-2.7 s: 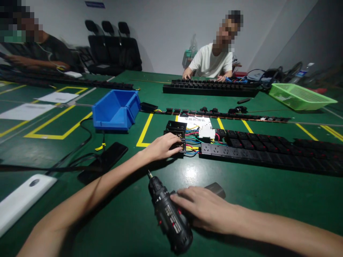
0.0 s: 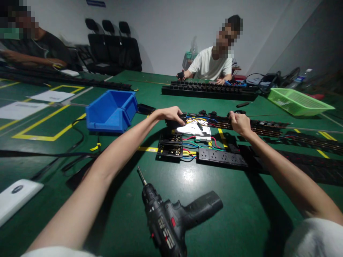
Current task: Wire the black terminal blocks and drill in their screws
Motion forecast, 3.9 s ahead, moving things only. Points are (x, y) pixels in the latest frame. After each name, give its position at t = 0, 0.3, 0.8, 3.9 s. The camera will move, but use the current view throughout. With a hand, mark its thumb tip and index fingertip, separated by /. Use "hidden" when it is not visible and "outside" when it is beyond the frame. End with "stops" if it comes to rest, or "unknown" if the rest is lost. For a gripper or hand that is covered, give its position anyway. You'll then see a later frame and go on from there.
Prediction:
long strip of square sockets: (283, 133) (287, 134) (306, 140) (288, 192)
black terminal block: (176, 120) (176, 122) (180, 130) (158, 177)
left hand: (185, 125)/(181, 123) (185, 126)/(181, 124) (200, 135)/(201, 126) (169, 193)/(186, 172)
right hand: (230, 113)/(230, 122) (238, 113)/(235, 120) (265, 118)/(250, 122) unknown

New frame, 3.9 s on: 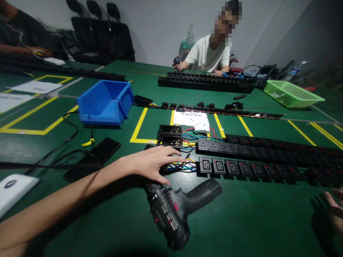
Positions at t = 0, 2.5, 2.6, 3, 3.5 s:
long strip of square sockets: (284, 173) hidden hidden (270, 139) (274, 147)
black terminal block: (160, 166) (167, 131) (167, 130) (166, 133) (167, 141)
left hand: (171, 181)/(187, 160) (179, 137)/(181, 118) (176, 137)/(174, 122) (174, 138)/(171, 129) (176, 148)/(175, 137)

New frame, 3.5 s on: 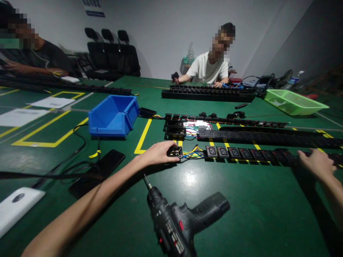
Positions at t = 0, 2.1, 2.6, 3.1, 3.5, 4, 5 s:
left hand: (180, 160)/(178, 148) (134, 126)/(122, 130) unknown
right hand: (298, 148)/(306, 152) (206, 157)/(207, 145) stops

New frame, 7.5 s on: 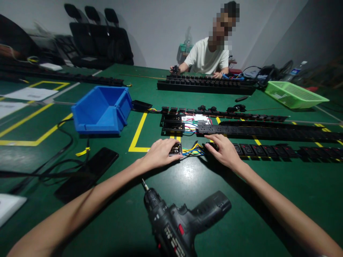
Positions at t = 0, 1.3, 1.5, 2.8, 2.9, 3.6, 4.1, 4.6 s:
right hand: (206, 145)/(204, 137) (209, 125)/(208, 134) (209, 125)/(207, 128) (190, 152)/(186, 152) (190, 153)/(188, 154) (189, 154)/(197, 155) (188, 155)/(190, 156) (190, 153)/(189, 155)

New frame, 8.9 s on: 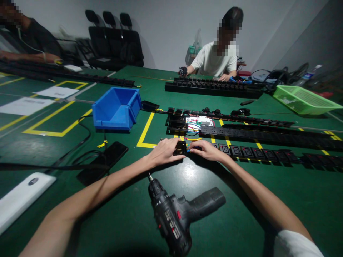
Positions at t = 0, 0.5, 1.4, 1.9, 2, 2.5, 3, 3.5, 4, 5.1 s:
left hand: (185, 157)/(181, 143) (185, 157)/(182, 143) (184, 156)/(181, 143) (184, 156)/(181, 144) (184, 156)/(181, 144) (185, 156)/(182, 141) (182, 158)/(184, 139) (174, 156)/(173, 146) (173, 155)/(174, 145) (133, 109)/(122, 107)
right hand: (190, 151)/(189, 152) (189, 152)/(190, 153) (189, 152)/(188, 151) (191, 148)/(189, 147) (191, 150)/(187, 144) (186, 157)/(182, 140) (186, 157)/(183, 142) (186, 157)/(183, 140) stops

